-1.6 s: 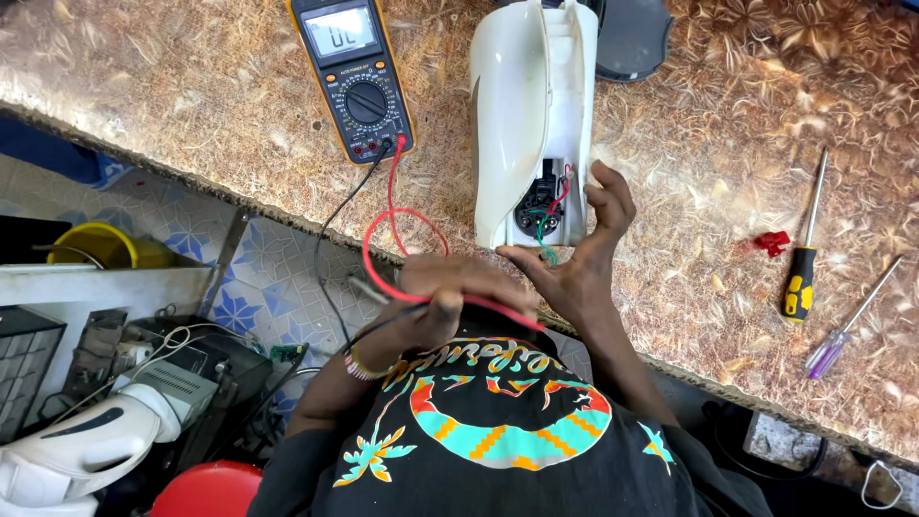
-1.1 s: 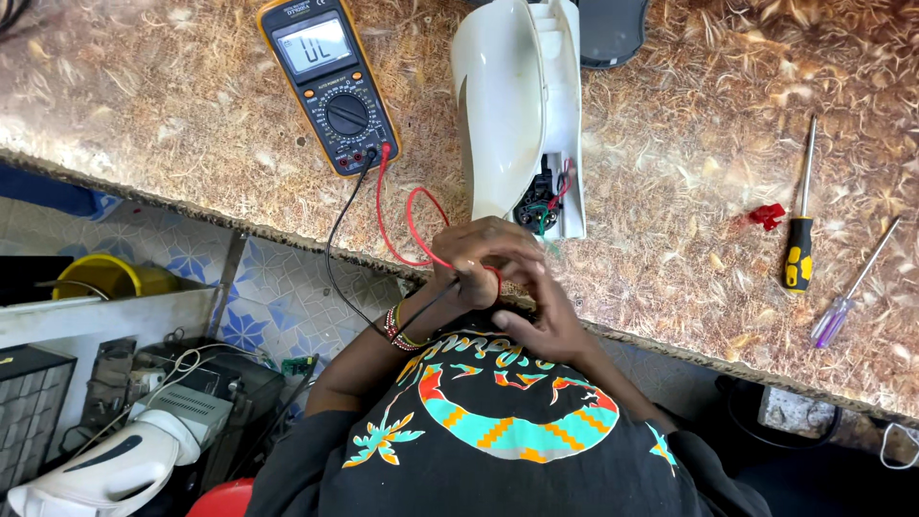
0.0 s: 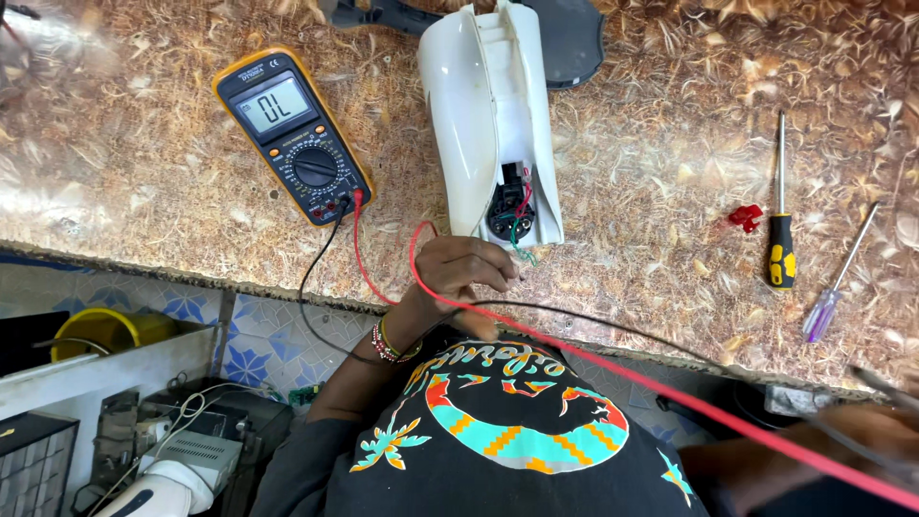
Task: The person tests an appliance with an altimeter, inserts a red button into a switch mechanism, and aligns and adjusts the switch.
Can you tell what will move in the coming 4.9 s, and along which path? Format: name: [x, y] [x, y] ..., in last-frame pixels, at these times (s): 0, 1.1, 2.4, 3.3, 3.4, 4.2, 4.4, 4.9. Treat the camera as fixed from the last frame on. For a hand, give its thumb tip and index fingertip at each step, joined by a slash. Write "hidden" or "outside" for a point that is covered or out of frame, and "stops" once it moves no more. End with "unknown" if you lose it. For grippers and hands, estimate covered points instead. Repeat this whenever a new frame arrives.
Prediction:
white plastic kettle body: [491, 126] [491, 126] [503, 108] [489, 111] stops
grey multimeter probe with red lead: [883, 391] [619, 387] [605, 265] [587, 272] [588, 271] [592, 282] [550, 263] [571, 266]
grey multimeter probe with black lead: [879, 382] [489, 314] [459, 286] [460, 289] [458, 290] [471, 290] stops
left hand: [497, 336]/[505, 289] [524, 282]/[531, 257] [518, 239]/[508, 244] [512, 236]/[501, 243] [511, 236]/[500, 243] [522, 234]/[515, 242] [519, 241]/[510, 246] [516, 238]/[508, 245]
right hand: outside/[882, 391] [594, 359]/[570, 314] [565, 237]/[573, 220] [545, 244]/[550, 228] [544, 245]/[550, 228] [553, 258]/[539, 227] [513, 237]/[520, 220] [526, 239]/[543, 226]

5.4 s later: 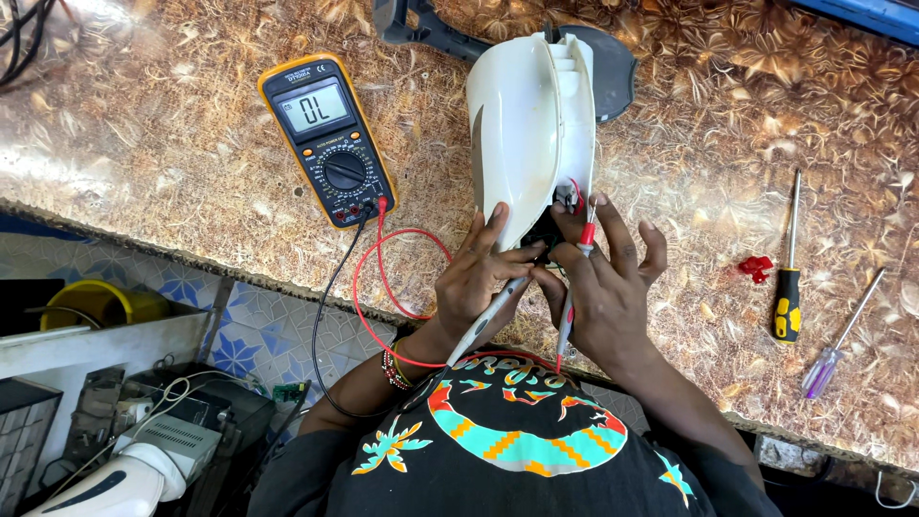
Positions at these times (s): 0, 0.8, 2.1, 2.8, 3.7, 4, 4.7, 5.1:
grey multimeter probe with red lead: [573, 292] [612, 317] [614, 315] [621, 310] [615, 321] [616, 324] [642, 309] [617, 295]
grey multimeter probe with black lead: [487, 314] [486, 313] [484, 313] [488, 317] [484, 320] [483, 320] [471, 320] [426, 278]
left hand: [541, 272]/[531, 275] [539, 265]/[532, 272] [539, 264]/[529, 274] [541, 267]/[532, 276] [542, 268]/[534, 275] [541, 271]/[531, 276] [535, 274]/[524, 280] [484, 225]/[479, 217]
right hand: [532, 270]/[553, 257] [575, 284]/[586, 269] [576, 283]/[581, 267] [592, 322]/[563, 251] [594, 284]/[585, 272] [592, 286]/[584, 274] [623, 272]/[615, 248] [586, 259]/[600, 231]

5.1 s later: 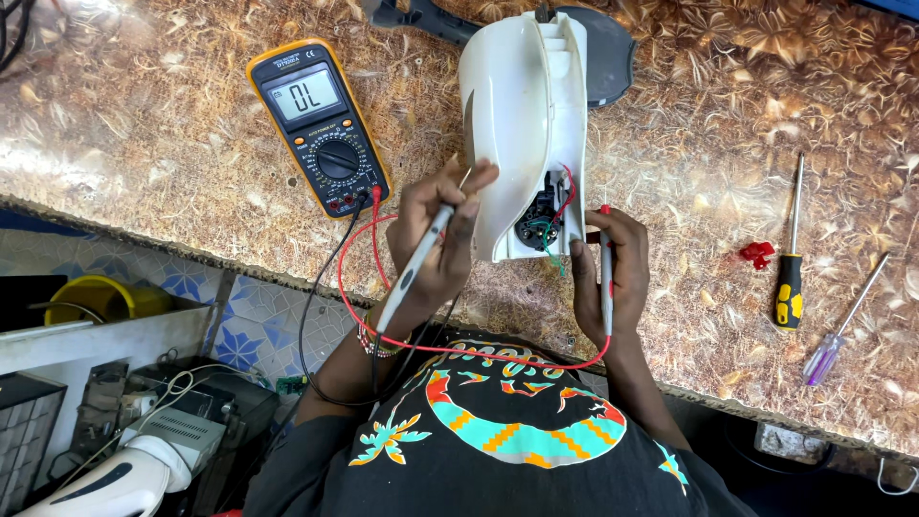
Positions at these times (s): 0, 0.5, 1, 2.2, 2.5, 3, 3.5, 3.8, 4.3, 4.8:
white plastic kettle body: [524, 136] [513, 130] [513, 128] [522, 131] [510, 132] stops
grey multimeter probe with red lead: [606, 276] [604, 263] [557, 269] stops
grey multimeter probe with black lead: [415, 263] [477, 216] [507, 229] [506, 239] [499, 261] [517, 268] [512, 270] [502, 269] stops
left hand: [472, 208]/[467, 201] [528, 149]/[503, 149] [552, 152]/[521, 164] [573, 198]/[526, 174] [561, 227]/[511, 200] [560, 218]/[528, 227] [553, 218]/[518, 228] [544, 215]/[509, 229] stops
right hand: [579, 242]/[592, 214] [592, 265]/[600, 220] [580, 193]/[569, 148] [581, 239]/[576, 229] [585, 223]/[575, 207] [584, 234]/[571, 219] [569, 236]/[554, 260] [571, 227]/[555, 228] [583, 241]/[575, 268] [544, 254]/[545, 242]

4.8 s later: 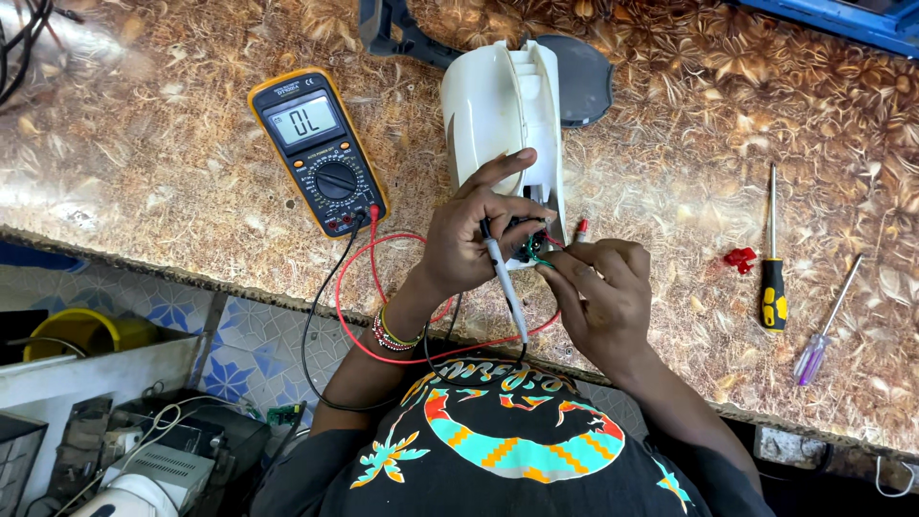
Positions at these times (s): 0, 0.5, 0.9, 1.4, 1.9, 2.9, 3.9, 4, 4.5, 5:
white plastic kettle body: [503, 149] [500, 148] [507, 144] [526, 140] [526, 140] [518, 140] [524, 136] stops
grey multimeter probe with black lead: [505, 281] [504, 282] [511, 285] [510, 278] [516, 288] [511, 303] [513, 288] [515, 286] [517, 285] [522, 284]
red plastic switch button: [740, 258] [740, 258] [740, 258] [740, 258] [719, 228] [579, 203] [568, 204] [569, 202] [576, 202] [576, 205]
left hand: [541, 225]/[503, 241] [540, 223]/[504, 239] [546, 222]/[509, 239] [542, 218]/[500, 237] [540, 220]/[507, 247] [561, 257]/[519, 257] [566, 244]/[526, 244] [566, 244]/[526, 243] [568, 238]/[526, 242] [573, 239]/[532, 242]
right hand: [542, 265]/[543, 253] [504, 280]/[497, 260] [569, 269]/[581, 244] [713, 256]/[738, 244] [720, 233]/[722, 214] [591, 218]/[598, 179] [574, 214]/[592, 196] [577, 214]/[594, 197] [590, 220]/[594, 212] [586, 221]/[601, 212]

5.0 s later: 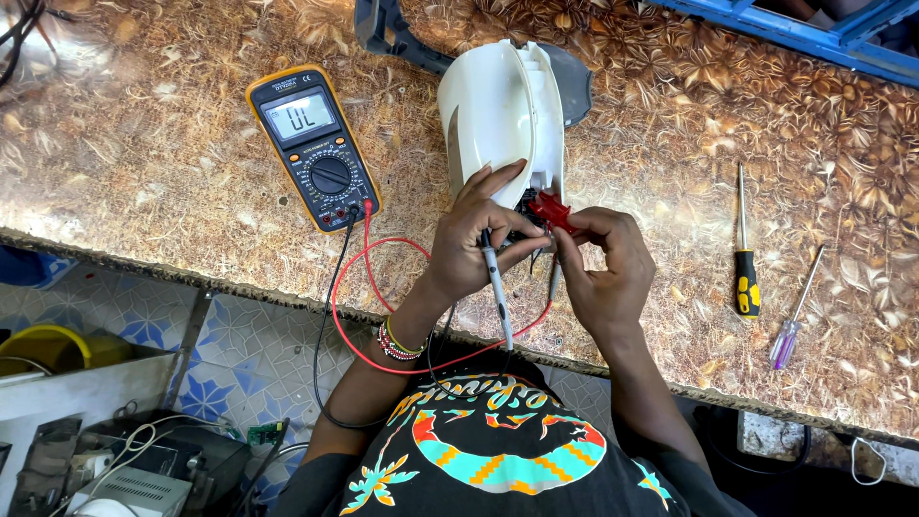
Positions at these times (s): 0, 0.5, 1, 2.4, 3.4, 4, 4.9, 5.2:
grey multimeter probe with black lead: [498, 290] [501, 289] [503, 290] [507, 252] [496, 250] [501, 258] stops
red plastic switch button: [550, 211] [543, 206] [542, 206] [540, 192] stops
left hand: [548, 244]/[507, 248] [545, 243]/[506, 249] [550, 245]/[510, 249] [539, 216]/[494, 191] [535, 206]/[492, 193] [537, 216]/[496, 200] [529, 203]/[493, 201] [528, 202]/[493, 200]
right hand: [560, 226]/[574, 217] [551, 222]/[563, 215] [548, 224]/[555, 214] [557, 199]/[551, 171] [526, 215]/[538, 209] [532, 202]/[544, 209] [538, 204]/[552, 195] [539, 207]/[567, 189]

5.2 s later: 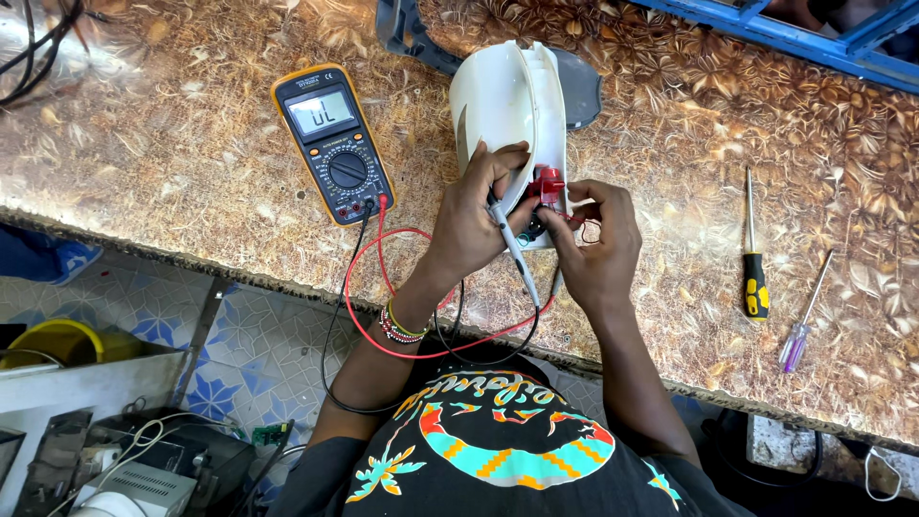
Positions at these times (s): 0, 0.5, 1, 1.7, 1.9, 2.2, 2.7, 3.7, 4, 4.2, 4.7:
red plastic switch button: [547, 187] [551, 186] [557, 188] stops
left hand: [537, 200]/[502, 197] [533, 214]/[501, 199] stops
right hand: [547, 205]/[575, 187] [556, 215]/[563, 212] [552, 211]/[559, 211] [560, 202]/[567, 205] [564, 200]/[569, 204] [567, 200]/[571, 204] [563, 200]/[569, 202] [559, 207]/[562, 207] [563, 202]/[565, 204] stops

